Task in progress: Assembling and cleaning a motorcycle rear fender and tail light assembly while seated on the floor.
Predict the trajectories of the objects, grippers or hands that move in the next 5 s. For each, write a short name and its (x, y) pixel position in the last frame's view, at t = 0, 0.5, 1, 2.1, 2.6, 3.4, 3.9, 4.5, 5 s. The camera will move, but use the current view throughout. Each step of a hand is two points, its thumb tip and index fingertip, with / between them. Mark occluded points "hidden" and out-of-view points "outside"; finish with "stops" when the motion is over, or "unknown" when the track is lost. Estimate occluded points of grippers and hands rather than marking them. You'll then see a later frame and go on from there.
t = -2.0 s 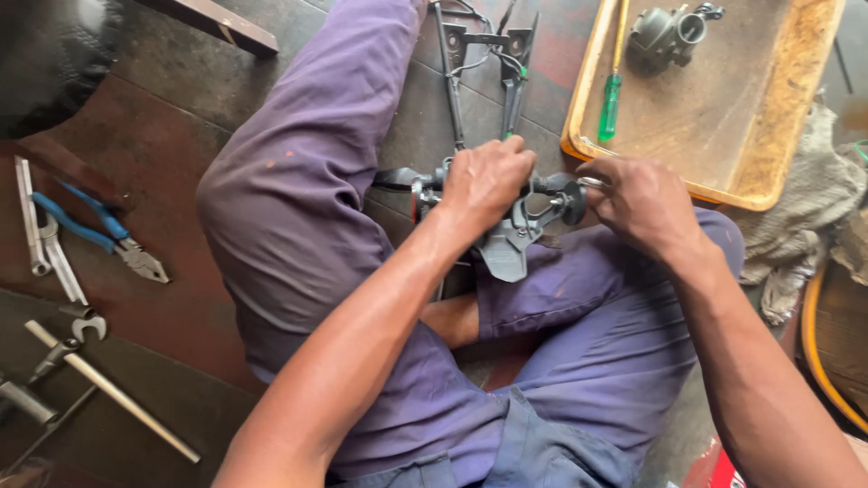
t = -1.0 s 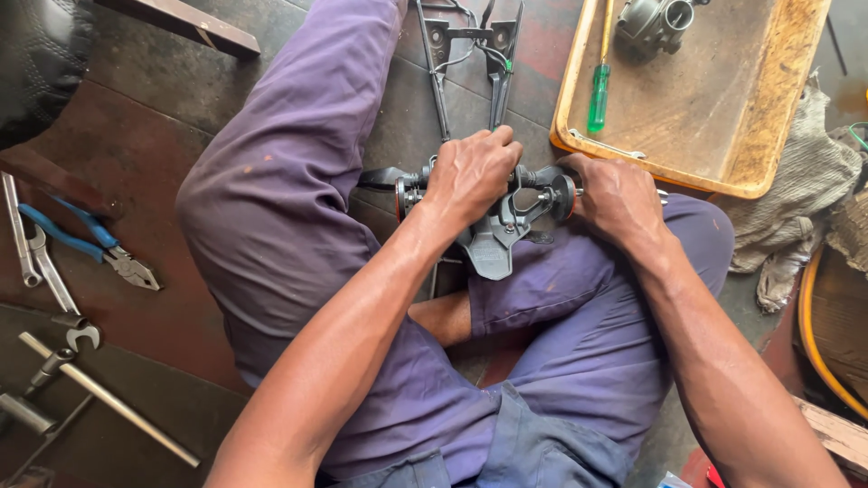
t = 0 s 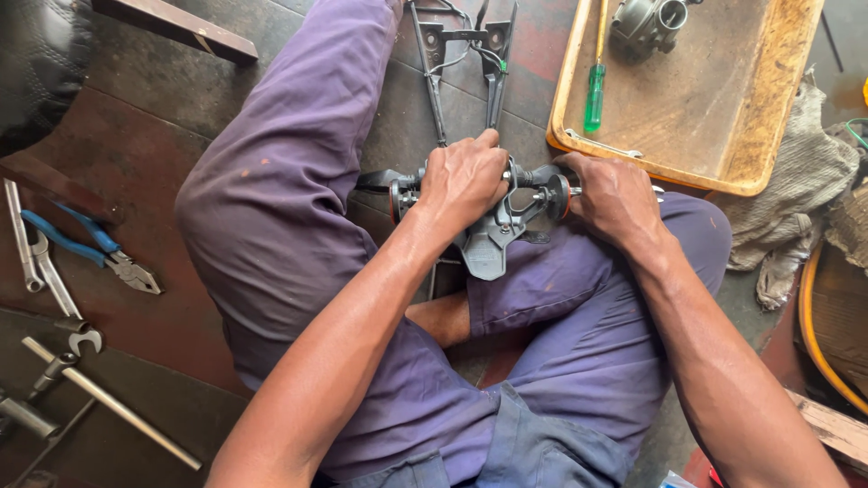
silver combination wrench: (617, 191) (615, 190) (577, 128) (540, 166) (522, 133) (531, 138) (523, 200) (529, 130) (525, 203)
left hand: (497, 175)/(491, 173) (494, 168)/(493, 166) (488, 147)/(501, 123) (503, 143)/(494, 134) (504, 143)/(496, 134) (502, 144)/(494, 137) (501, 142)/(493, 140) (492, 144)/(492, 147) (502, 142)/(497, 137)
right hand: (559, 194)/(559, 160) (569, 194)/(549, 152) (590, 106)/(579, 110) (559, 142)/(568, 141) (529, 134)/(521, 120) (529, 125)/(539, 124) (510, 207)/(520, 197) (524, 107)/(533, 109) (521, 216)/(528, 203)

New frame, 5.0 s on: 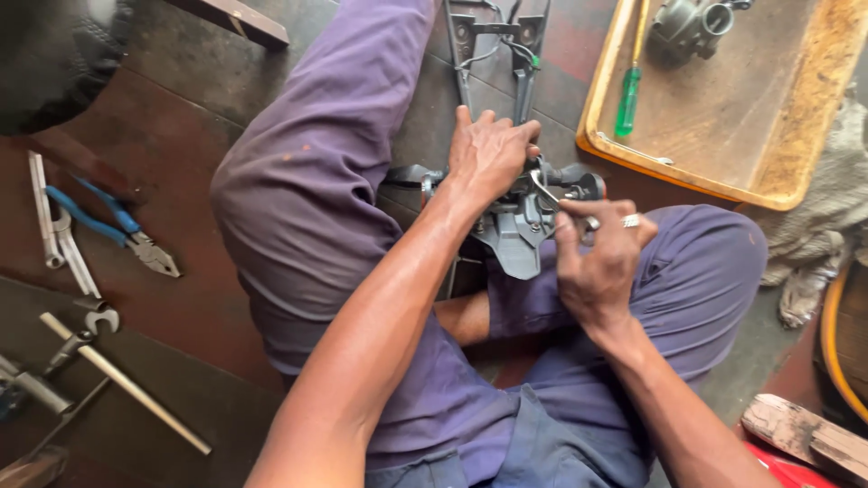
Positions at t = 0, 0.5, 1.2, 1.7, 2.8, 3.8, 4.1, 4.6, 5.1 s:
silver combination wrench: (562, 205) (563, 138) (573, 155) (573, 152) (587, 189) (589, 157) (571, 191) (580, 194) (752, 184)
left hand: (535, 144)/(529, 138) (536, 142)/(534, 141) (538, 144)/(528, 145) (543, 151)/(535, 139) (572, 158)/(553, 153) (546, 145)/(558, 122) (556, 132)/(536, 122) (570, 110)/(540, 124) (545, 84)/(539, 74)
right hand: (557, 218)/(564, 206) (582, 148)/(567, 127) (580, 148)/(581, 148) (565, 151)/(574, 144) (659, 132)/(630, 195) (678, 54)/(645, 119) (619, 139)/(575, 171) (646, 157)/(610, 215) (831, 127)/(749, 193)

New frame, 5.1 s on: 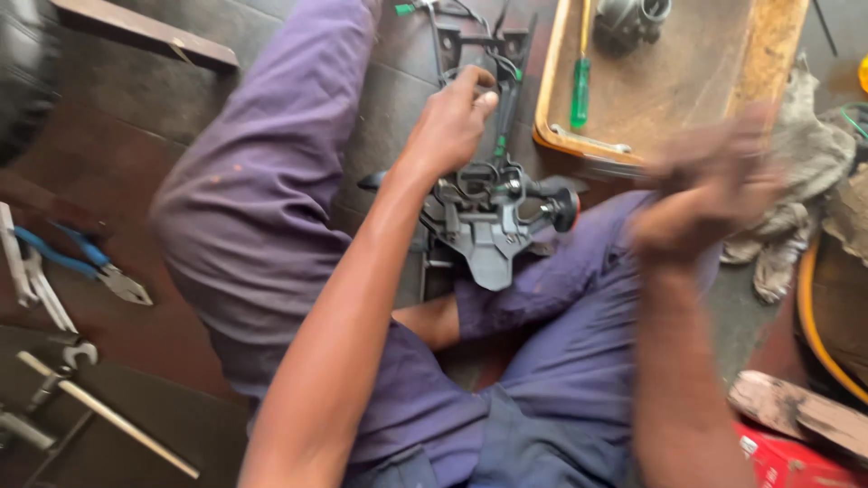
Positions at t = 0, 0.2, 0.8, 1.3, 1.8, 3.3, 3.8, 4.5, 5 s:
black motorcycle rear fender and tail light assembly: (481, 190) (473, 189) (478, 182) (477, 179) (474, 176) (469, 174) (457, 172) stops
silver combination wrench: (685, 174) hidden hidden hidden (536, 223) (534, 132) (448, 216) (462, 145) (469, 190)
left hand: (492, 92)/(488, 83) (420, 89)/(427, 82) (427, 176)/(418, 175) (411, 173)/(412, 161) (417, 170)/(406, 169) (394, 142)/(398, 177) (371, 149)/(385, 138) (410, 163)/(406, 161) (410, 169)/(415, 156)
right hand: (746, 114)/(685, 182) (720, 80)/(724, 147) (649, 102)/(651, 163) (616, 102)/(632, 131) (491, 251)/(505, 266) (526, 130)/(529, 123) (425, 218)/(431, 201) (440, 159)/(445, 152) (456, 195)/(459, 170)

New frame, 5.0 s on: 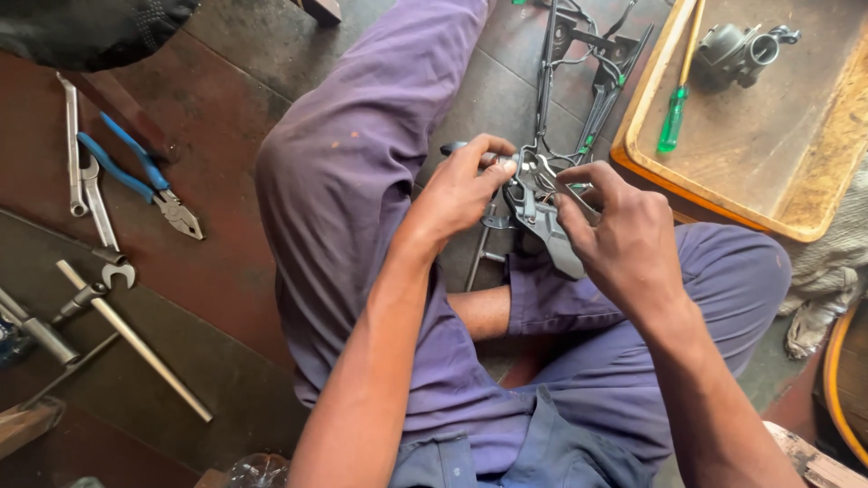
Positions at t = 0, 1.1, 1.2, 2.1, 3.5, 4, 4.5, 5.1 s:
black motorcycle rear fender and tail light assembly: (556, 176) (561, 177) (560, 176) (564, 173) (585, 171) (572, 173) (582, 183) (589, 138)
silver combination wrench: (572, 197) (548, 226) (556, 198) (569, 129) (758, 206) (662, 164) outside (758, 410)
dirty grey rag: (834, 255) (834, 255) (834, 255) (834, 255) (834, 255) (834, 255) (834, 255) outside
left hand: (510, 164)/(509, 152) (507, 134)/(495, 171) (503, 140)/(492, 172) (514, 139)/(502, 175) (587, 170)/(581, 158) (607, 237)/(600, 208) (602, 245)/(599, 232) (514, 205)/(519, 177)
right hand: (559, 199)/(565, 175) (530, 226)/(535, 209) (535, 198)/(538, 188) (553, 98)/(547, 141) (813, 161)/(761, 212) (673, 112)/(671, 140) outside (799, 261)/(845, 274)

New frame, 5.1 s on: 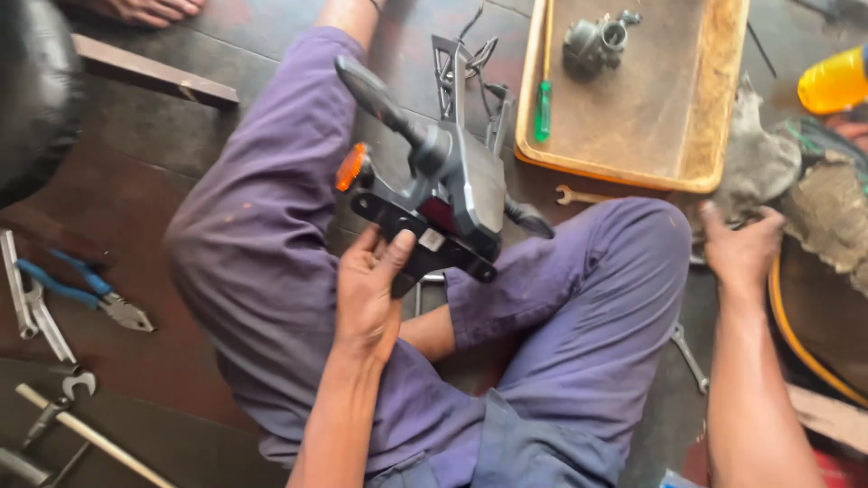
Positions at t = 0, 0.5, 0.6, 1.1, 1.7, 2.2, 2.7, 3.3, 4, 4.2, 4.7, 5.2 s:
black motorcycle rear fender and tail light assembly: (454, 163) (443, 193) (453, 194) (445, 190) (461, 182) (448, 193) (452, 223) (468, 242) (478, 243) (481, 251) (484, 256) (442, 171)
dirty grey rag: (754, 165) (691, 177) (591, 223) (546, 178) (575, 229) (597, 268) (583, 252) (585, 192) (547, 168) (549, 171) (455, 136) (527, 129)
left hand: (406, 235)/(409, 209) (374, 232)/(374, 239) (401, 221)/(380, 244) (402, 232)/(359, 259) (501, 218)/(462, 174) (451, 145)/(425, 130) (439, 148)/(417, 147) (451, 178)/(423, 156) (457, 184)/(430, 156) (461, 187)/(433, 162) (465, 205)/(425, 162) (407, 124)/(345, 76)
right hand: (717, 212)/(761, 213) (717, 241)/(752, 200) (572, 265)/(592, 215) (433, 205)/(426, 183) (751, 247)/(750, 216) (467, 215)/(478, 177) (468, 232)/(476, 167) (483, 101)/(529, 89) (504, 66)/outside (513, 122)/(522, 38) (632, 200)/(678, 147) (516, 109)/(488, 76)

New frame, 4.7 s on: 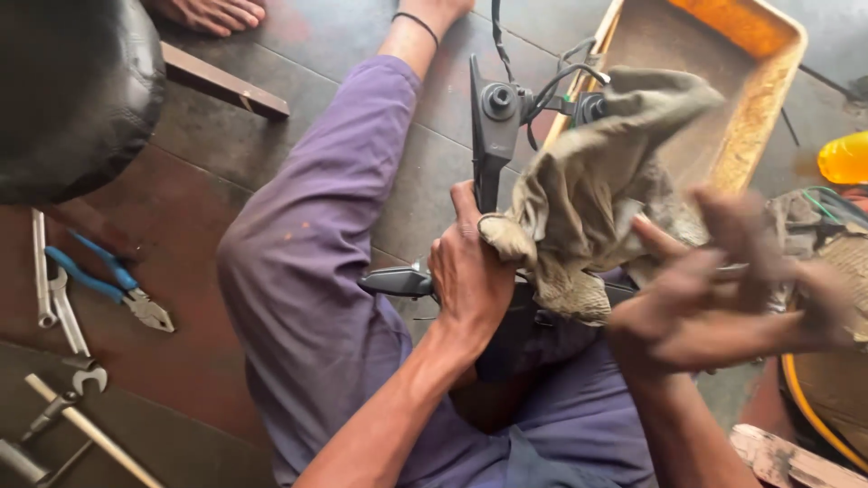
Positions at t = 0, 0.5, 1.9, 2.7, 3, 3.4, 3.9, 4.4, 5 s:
black motorcycle rear fender and tail light assembly: (521, 282) (489, 193) (471, 229) (479, 207) (481, 193) (505, 200) (496, 165) (483, 157) (493, 172)
dirty grey rag: (597, 190) (599, 169) (741, 152) (576, 265) (587, 228) (596, 264) (595, 192) (562, 260) (599, 221)
left hand: (505, 228)/(472, 183) (459, 144)/(406, 91) (440, 154)/(438, 151) (440, 146)/(430, 142) (463, 147)/(445, 139) (452, 129)/(456, 146) (482, 148)/(474, 123) (450, 155)/(478, 156) (490, 196)/(472, 163)
right hand: (690, 246)/(739, 200) (573, 142)/(549, 108) (565, 189)/(567, 181) (476, 327)/(484, 308) (479, 226)/(495, 230) (510, 292)/(514, 268) (577, 157)/(577, 152) (487, 276)/(519, 217) (650, 149)/(631, 140)

